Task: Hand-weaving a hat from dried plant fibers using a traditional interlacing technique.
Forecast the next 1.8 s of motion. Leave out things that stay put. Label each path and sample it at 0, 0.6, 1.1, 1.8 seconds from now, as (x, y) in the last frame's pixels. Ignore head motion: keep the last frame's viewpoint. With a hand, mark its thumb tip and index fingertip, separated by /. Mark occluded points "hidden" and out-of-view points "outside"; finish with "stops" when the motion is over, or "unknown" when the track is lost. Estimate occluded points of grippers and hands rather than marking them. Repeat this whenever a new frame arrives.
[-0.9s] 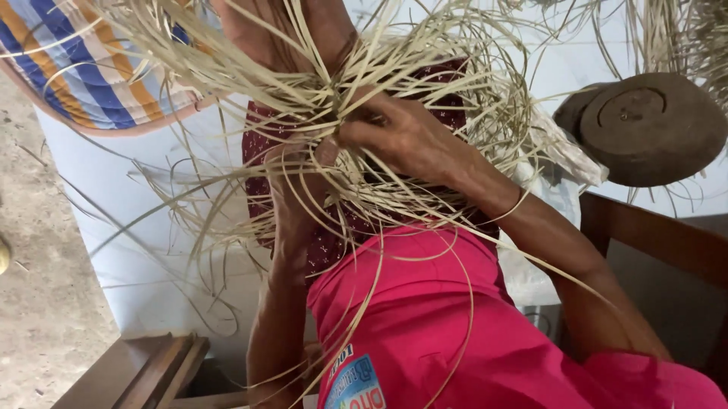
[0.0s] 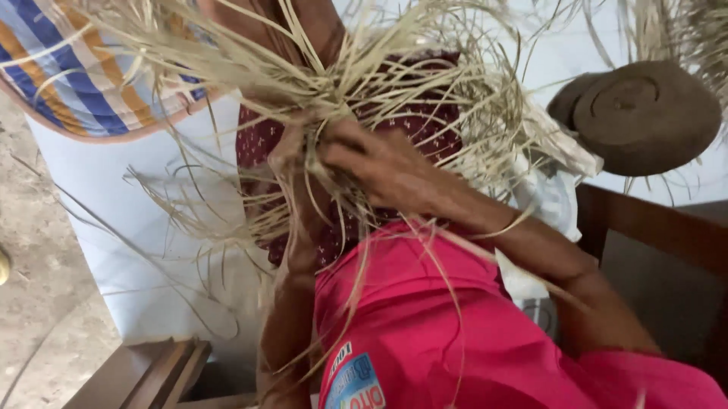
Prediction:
partly woven straw hat with loose fibers: (328, 142) (358, 148) (332, 143) (334, 146)
left hand: (325, 132)/(320, 136) (97, 80)/(118, 102) (261, 171)/(273, 174) (330, 137)/(335, 141)
right hand: (346, 163)/(320, 166) (503, 206)/(479, 225) (440, 120)/(417, 98) (332, 124)/(316, 116)

